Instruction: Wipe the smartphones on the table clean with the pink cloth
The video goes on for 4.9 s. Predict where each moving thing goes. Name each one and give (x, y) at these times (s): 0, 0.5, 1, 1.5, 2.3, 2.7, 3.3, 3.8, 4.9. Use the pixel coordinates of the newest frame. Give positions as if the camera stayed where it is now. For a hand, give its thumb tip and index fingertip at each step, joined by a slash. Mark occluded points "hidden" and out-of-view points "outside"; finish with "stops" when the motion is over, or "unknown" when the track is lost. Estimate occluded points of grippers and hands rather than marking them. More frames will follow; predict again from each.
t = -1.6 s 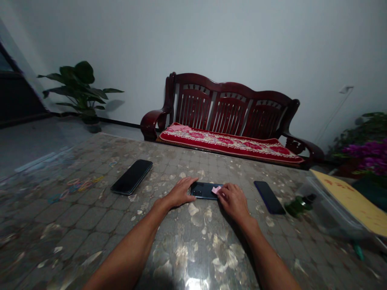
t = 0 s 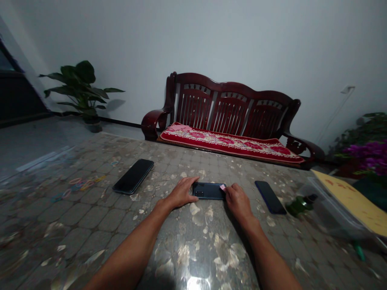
pink cloth: (223, 187) (223, 189) (221, 190) (220, 190) (209, 192) (225, 182) (223, 182) (214, 181) (194, 189)
right hand: (227, 192)/(224, 194) (227, 193)/(224, 196) (225, 194)/(222, 197) (224, 194)/(220, 196) (214, 197)/(210, 198) (228, 187)/(226, 189) (225, 186)/(223, 188) (217, 183)/(216, 186) (200, 189)/(195, 191)

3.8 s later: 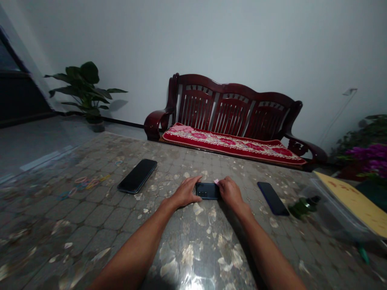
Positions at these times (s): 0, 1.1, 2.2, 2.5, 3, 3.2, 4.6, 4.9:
pink cloth: (216, 181) (197, 189) (211, 194) (225, 188) (229, 187) (227, 189) (213, 188) (209, 188)
left hand: (199, 201)/(203, 176) (199, 200)/(199, 173) (199, 200)/(200, 174) (199, 199)/(200, 174) (199, 199)/(201, 176) (199, 198)/(201, 176) (205, 205)/(206, 191) (208, 206)/(205, 185)
right hand: (220, 184)/(218, 187) (203, 189)/(198, 191) (217, 196)/(214, 199) (229, 191)/(227, 193) (232, 193)/(229, 194) (231, 194)/(227, 194) (219, 191)/(214, 193) (215, 190)/(209, 191)

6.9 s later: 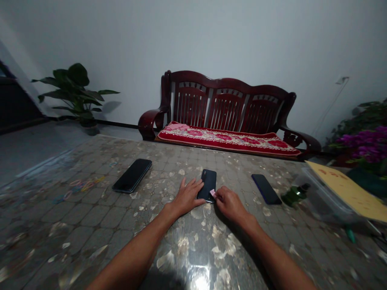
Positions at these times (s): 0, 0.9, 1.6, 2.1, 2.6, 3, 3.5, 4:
pink cloth: (213, 193) (213, 184) (209, 188) (209, 191) (206, 179) (205, 169) (205, 173) (209, 181)
right hand: (218, 199)/(216, 202) (217, 188)/(214, 188) (216, 191)/(210, 192) (216, 193)/(210, 195) (212, 182)/(208, 183) (208, 171)/(207, 173) (210, 176)/(207, 177) (214, 184)/(209, 184)

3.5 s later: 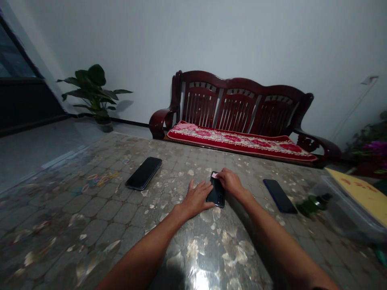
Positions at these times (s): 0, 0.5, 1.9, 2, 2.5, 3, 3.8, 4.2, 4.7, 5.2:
pink cloth: (215, 175) (219, 183) (230, 184) (231, 185) (228, 184) (223, 190) (225, 187) (227, 185) (229, 181) (230, 177)
left hand: (213, 205)/(216, 188) (213, 205)/(215, 188) (207, 184)/(223, 180) (204, 185)/(219, 178) (200, 194)/(202, 183) (203, 196)/(202, 184) (201, 198)/(204, 187) (202, 199)/(204, 190) (204, 195)/(205, 188) (204, 187)/(203, 186)
right hand: (220, 178)/(216, 179) (224, 186)/(219, 187) (231, 186)/(228, 187) (231, 186)/(228, 187) (231, 188)/(227, 189) (229, 194)/(226, 197) (230, 192)/(225, 193) (231, 189)/(227, 192) (234, 187)/(229, 187) (233, 182)/(228, 180)

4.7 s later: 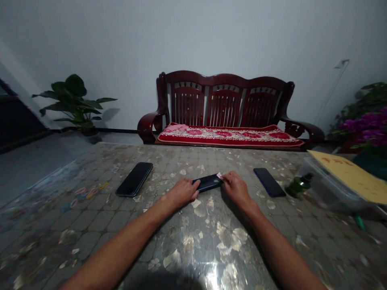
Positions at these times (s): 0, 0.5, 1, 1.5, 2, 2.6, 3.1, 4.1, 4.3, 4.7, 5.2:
pink cloth: (220, 176) (220, 171) (216, 169) (218, 168) (209, 173) (217, 169) (226, 165) (226, 168) (223, 168) (233, 156) (212, 168)
left hand: (196, 192)/(198, 185) (196, 185)/(196, 184) (195, 182)/(194, 182) (195, 181)/(195, 181) (198, 183)/(195, 183) (198, 183)/(197, 183) (197, 185)/(197, 185) (202, 195)/(205, 184) (202, 197)/(205, 179) (200, 199)/(202, 178) (201, 201)/(203, 180)
right hand: (225, 180)/(220, 181) (223, 175)/(219, 175) (220, 174)/(215, 173) (221, 172)/(216, 170) (211, 180)/(204, 176) (219, 173)/(215, 171) (225, 161)/(227, 162) (226, 166)/(228, 166) (223, 166)/(225, 165) (233, 158)/(233, 156) (219, 174)/(209, 171)

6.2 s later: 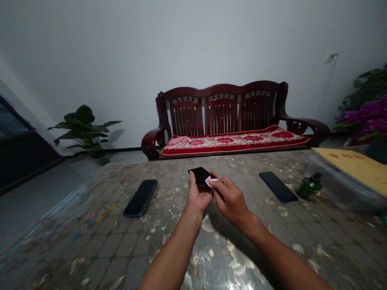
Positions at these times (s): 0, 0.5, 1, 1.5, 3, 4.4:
dark blue smartphone: (201, 176) (203, 183) (205, 183) (204, 182) (214, 191) (216, 198)
pink cloth: (210, 181) (209, 182) (208, 184) (212, 181) (240, 167) (231, 182)
left hand: (194, 169)/(209, 169) (195, 175)/(214, 172) (196, 175)/(215, 171) (195, 175)/(214, 171) (210, 183)/(226, 195) (200, 185)/(209, 187)
right hand: (215, 189)/(206, 184) (212, 191)/(203, 184) (213, 191)/(202, 186) (216, 189)/(207, 184) (240, 166)/(239, 165) (232, 178)/(230, 178)

